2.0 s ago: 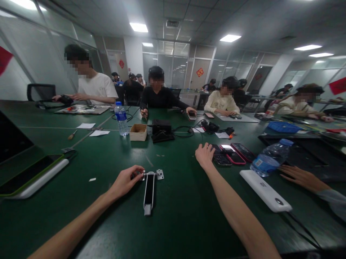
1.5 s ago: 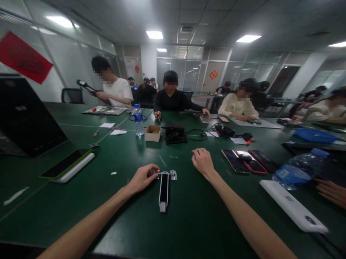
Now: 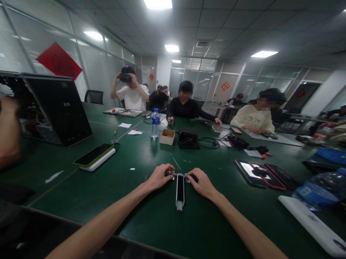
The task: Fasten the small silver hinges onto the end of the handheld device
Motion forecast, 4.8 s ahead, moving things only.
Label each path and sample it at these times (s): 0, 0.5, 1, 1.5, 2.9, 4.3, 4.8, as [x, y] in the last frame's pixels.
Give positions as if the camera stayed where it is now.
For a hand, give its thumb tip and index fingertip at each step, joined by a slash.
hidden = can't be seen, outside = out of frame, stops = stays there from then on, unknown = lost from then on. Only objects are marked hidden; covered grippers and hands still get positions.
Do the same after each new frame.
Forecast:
white handheld device with black face: [181, 191] [181, 191] [181, 191] [181, 191] [217, 161] hidden hidden
small silver hinge: [174, 176] [173, 175] [173, 176] [173, 176] [213, 154] stops
left hand: [173, 177]/[175, 171] [170, 174]/[175, 170] [171, 173]/[175, 170] [170, 174]/[175, 170] [167, 169]/[171, 168] [168, 173]/[172, 171] [169, 173]/[174, 171]
right hand: [189, 176]/[187, 178] [190, 174]/[188, 177] [190, 174]/[188, 178] [189, 174]/[188, 178] [216, 159]/[220, 160] [218, 158]/[216, 151] [219, 158]/[216, 151]

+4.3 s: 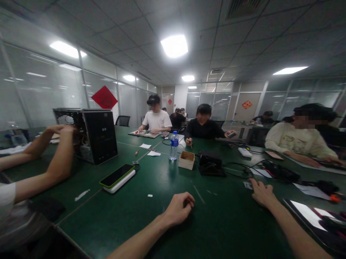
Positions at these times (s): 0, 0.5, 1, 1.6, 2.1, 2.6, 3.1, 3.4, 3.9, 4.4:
right hand: [254, 192]/[249, 181] [256, 192]/[250, 182] [257, 192]/[249, 182] [256, 192]/[249, 182] [254, 188]/[258, 179] [255, 186]/[271, 189] [255, 186]/[267, 187] [255, 186]/[269, 188] stops

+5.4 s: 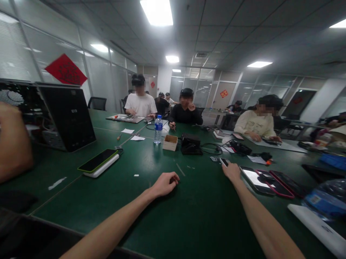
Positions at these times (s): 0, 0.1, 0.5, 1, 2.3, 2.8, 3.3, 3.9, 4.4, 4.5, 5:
white handheld device with black face: [225, 163] [225, 163] [226, 164] [226, 162] [228, 165] [207, 181] [181, 194] [180, 197] stops

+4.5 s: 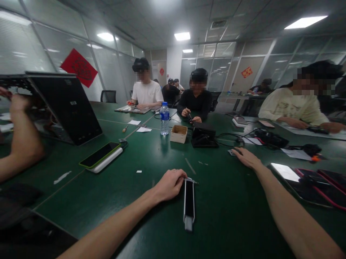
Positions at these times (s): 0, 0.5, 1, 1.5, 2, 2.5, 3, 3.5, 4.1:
small silver hinge: [231, 153] [231, 158] [217, 167] [212, 169] stops
small silver hinge: hidden hidden hidden [226, 174] [241, 171] [240, 172] [239, 173] stops
right hand: [231, 151]/[234, 149] [226, 157]/[230, 153] [214, 167]/[220, 162] [222, 175]/[221, 167] [234, 168]/[233, 170] [223, 167]/[220, 164] [220, 170]/[214, 167] [199, 183]/[193, 183] [197, 186]/[193, 184]

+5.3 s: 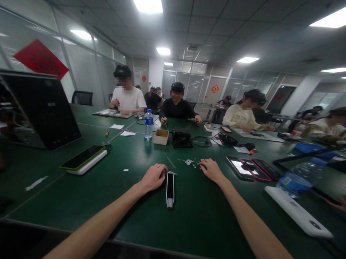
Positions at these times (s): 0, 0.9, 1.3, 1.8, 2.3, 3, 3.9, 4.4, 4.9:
right hand: [201, 165]/[198, 165] [203, 168]/[199, 167] [202, 166]/[198, 165] [173, 174]/[171, 173] [173, 174]/[172, 173] [179, 176]/[177, 177] [177, 177]/[176, 178] [176, 177]/[175, 176] [207, 158]/[208, 156]

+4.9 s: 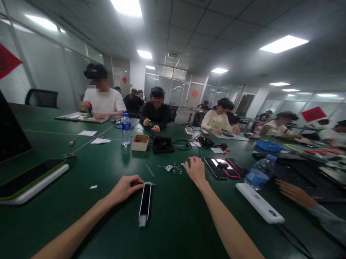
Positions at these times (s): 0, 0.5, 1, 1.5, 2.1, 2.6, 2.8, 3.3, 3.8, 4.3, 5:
right hand: [186, 162]/[187, 159] [196, 159]/[202, 154] [197, 160]/[204, 157] [196, 159]/[205, 157] [198, 160]/[199, 154] [197, 160]/[199, 155] [197, 161]/[199, 156] [180, 163]/[177, 163] [180, 166]/[179, 167] [179, 167]/[178, 168] [176, 164]/[177, 165]

